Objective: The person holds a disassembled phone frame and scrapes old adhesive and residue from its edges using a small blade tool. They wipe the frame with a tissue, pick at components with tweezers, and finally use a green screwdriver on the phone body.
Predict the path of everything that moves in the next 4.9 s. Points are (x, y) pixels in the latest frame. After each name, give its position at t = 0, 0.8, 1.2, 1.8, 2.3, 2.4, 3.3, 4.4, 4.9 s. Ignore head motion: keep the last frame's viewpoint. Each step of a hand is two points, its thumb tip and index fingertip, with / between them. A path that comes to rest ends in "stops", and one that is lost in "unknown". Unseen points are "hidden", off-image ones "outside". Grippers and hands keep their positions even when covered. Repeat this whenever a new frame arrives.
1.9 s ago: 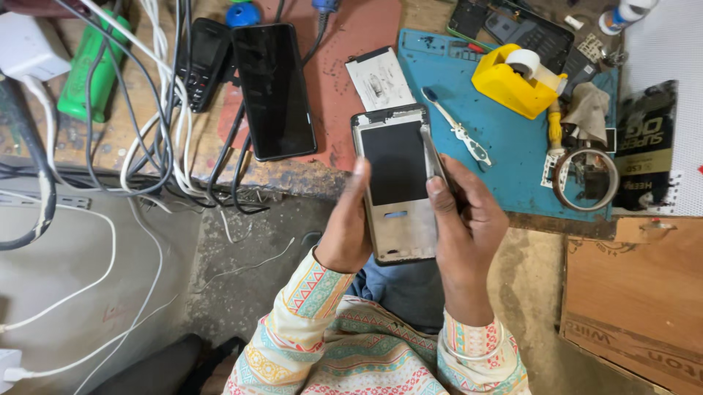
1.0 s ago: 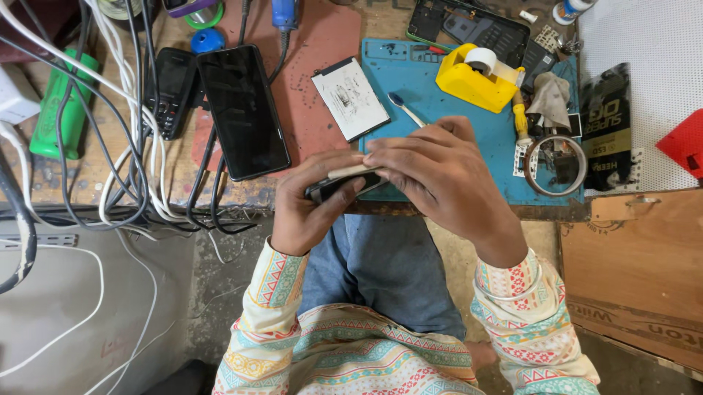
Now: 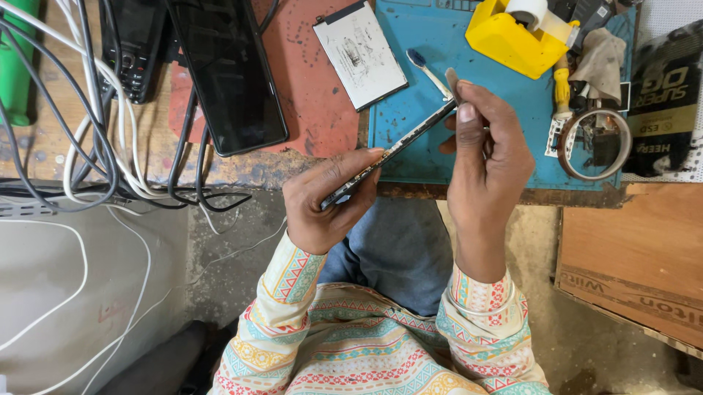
disassembled phone frame: (389, 155) (356, 192) (347, 204) (299, 220) (274, 212) (266, 205) (217, 201) (230, 184) (238, 211)
metal tweezers: (455, 90) (402, 144) (337, 204) (260, 256) (244, 261) (241, 255) (263, 209) (373, 127) (464, 122)
left hand: (374, 175)/(374, 150) (339, 215)/(338, 195) (328, 235)/(321, 208) (283, 249)/(268, 224) (261, 247)/(235, 218) (252, 239)/(228, 209) (203, 237)/(176, 205) (217, 219)/(190, 187) (163, 249)/(187, 186)
right hand: (467, 105)/(464, 86) (392, 168)/(394, 164) (328, 235)/(328, 224) (242, 299)/(228, 284) (216, 294)/(226, 279) (209, 284)/(223, 270) (211, 242)/(234, 235) (339, 144)/(355, 155) (453, 155)/(456, 129)

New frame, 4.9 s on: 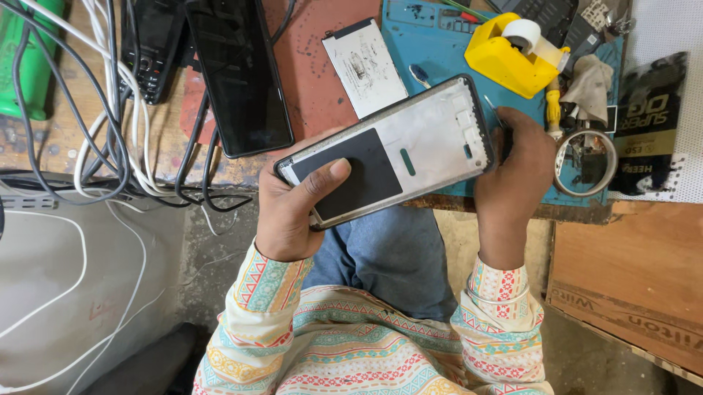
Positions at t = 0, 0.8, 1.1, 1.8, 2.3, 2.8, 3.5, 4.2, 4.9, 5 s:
disassembled phone frame: (384, 151) (404, 191) (418, 184) (347, 102) (287, 123) (265, 105) (309, 73) (346, 113) (321, 94) (321, 95)
metal tweezers: (497, 116) (511, 102) stops
white toothbrush with blue bristles: (427, 83) (427, 83) (427, 83) (427, 83) (427, 83) (427, 83) (427, 83) (427, 83) (446, 68) (470, 54)
left hand: (343, 170)/(344, 138) (378, 191)/(382, 156) (308, 120)/(392, 141) (339, 193)/(374, 75) (311, 208)/(331, 98) (279, 195)/(306, 70) (228, 71)/(336, 33) (268, 98)/(363, 63) (240, 63)/(370, 59) (241, 66)/(368, 59)
right hand: (500, 132)/(505, 114) (439, 233)/(505, 120) (450, 230)/(491, 118) (355, 213)/(406, 111) (309, 235)/(353, 118) (297, 234)/(343, 124) (318, 184)/(387, 95) (408, 111)/(427, 172) (450, 86)/(467, 65) (462, 84)/(479, 50)

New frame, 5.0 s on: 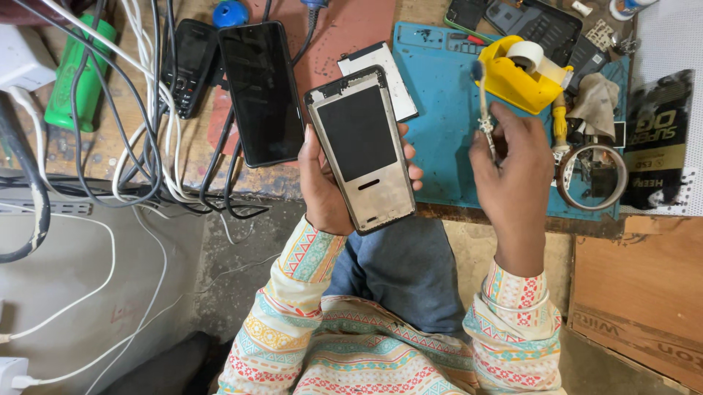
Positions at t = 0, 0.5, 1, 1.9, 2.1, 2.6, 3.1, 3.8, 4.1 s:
disassembled phone frame: (360, 149) (366, 161) (352, 168) (357, 159) (350, 156) (367, 173) (338, 172) (363, 234) (365, 227)
white toothbrush with blue bristles: (484, 113) (451, 108) (432, 174) (446, 226) (422, 261) (361, 181) (423, 259) (443, 164) (441, 155)
left hand: (299, 127)/(399, 122) (313, 143)/(394, 126) (292, 153)/(388, 139) (296, 150)/(388, 128) (287, 151)/(377, 127) (309, 174)/(382, 140) (278, 161)/(371, 144) (301, 182)/(379, 161) (303, 174)/(393, 166)
right hand: (478, 138)/(492, 110) (448, 129)/(451, 98) (438, 188)/(435, 167) (446, 238)/(448, 219) (422, 272)/(421, 253) (374, 213)/(373, 188) (435, 275)/(434, 256) (460, 190)/(463, 169) (454, 181)/(458, 164)

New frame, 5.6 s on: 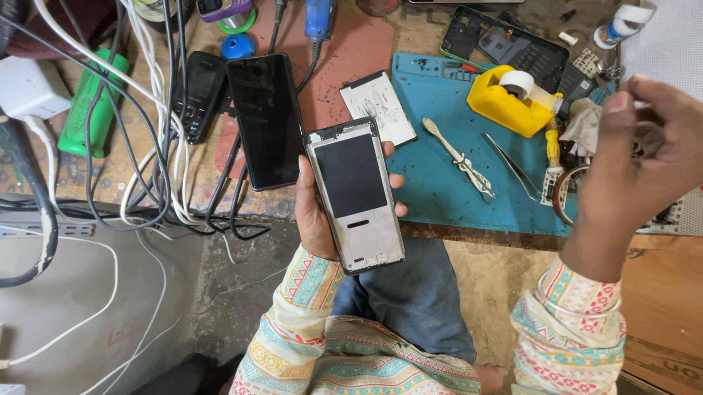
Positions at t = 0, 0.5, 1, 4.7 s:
disassembled phone frame: (354, 195) (366, 201) (366, 202) (382, 193)
left hand: (294, 160)/(366, 132) (303, 162)/(376, 133) (304, 164)/(378, 135) (324, 157)/(399, 134)

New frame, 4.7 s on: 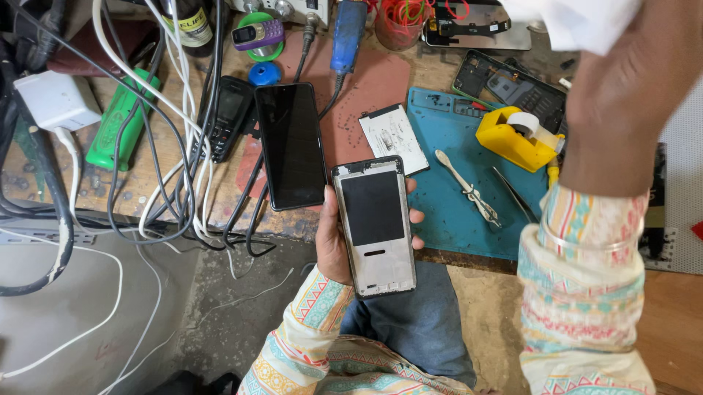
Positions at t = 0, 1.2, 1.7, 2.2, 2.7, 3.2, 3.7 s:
disassembled phone frame: (376, 226) (392, 240) (395, 243) (396, 242) (400, 238) (398, 239) (399, 245)
white tissue: (571, 20) hidden hidden hidden (412, 207) (399, 194) (403, 201)
left hand: (322, 188)/(394, 170) (346, 210)/(405, 185) (348, 215)/(407, 189) (349, 216)/(408, 191) (353, 215)/(383, 190) (356, 214)/(392, 191) (359, 218)/(393, 195)

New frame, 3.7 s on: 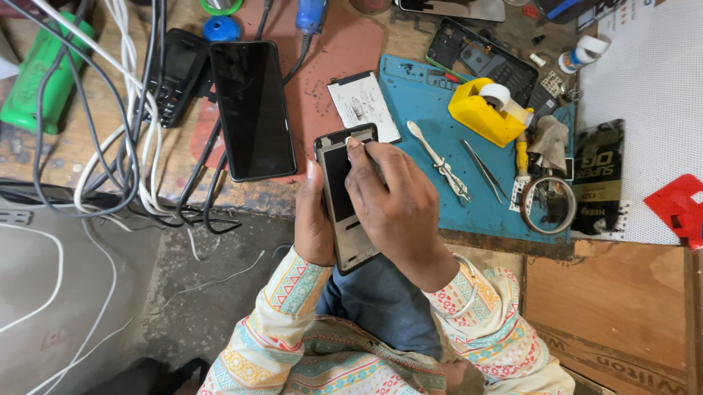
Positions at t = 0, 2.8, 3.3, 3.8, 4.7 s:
disassembled phone frame: (353, 199) (365, 207) (396, 234) (417, 251) (393, 244)
metal tweezers: (484, 170) (484, 170) (484, 170) (484, 170) (478, 149)
left hand: (309, 168)/(347, 146) (309, 151)/(393, 145) (328, 193)/(409, 191) (350, 187)/(449, 177) (330, 180)/(425, 175)
right hand: (353, 170)/(351, 138) outside (425, 132)/(435, 111) (423, 187)/(428, 179) (450, 156)/(466, 149)

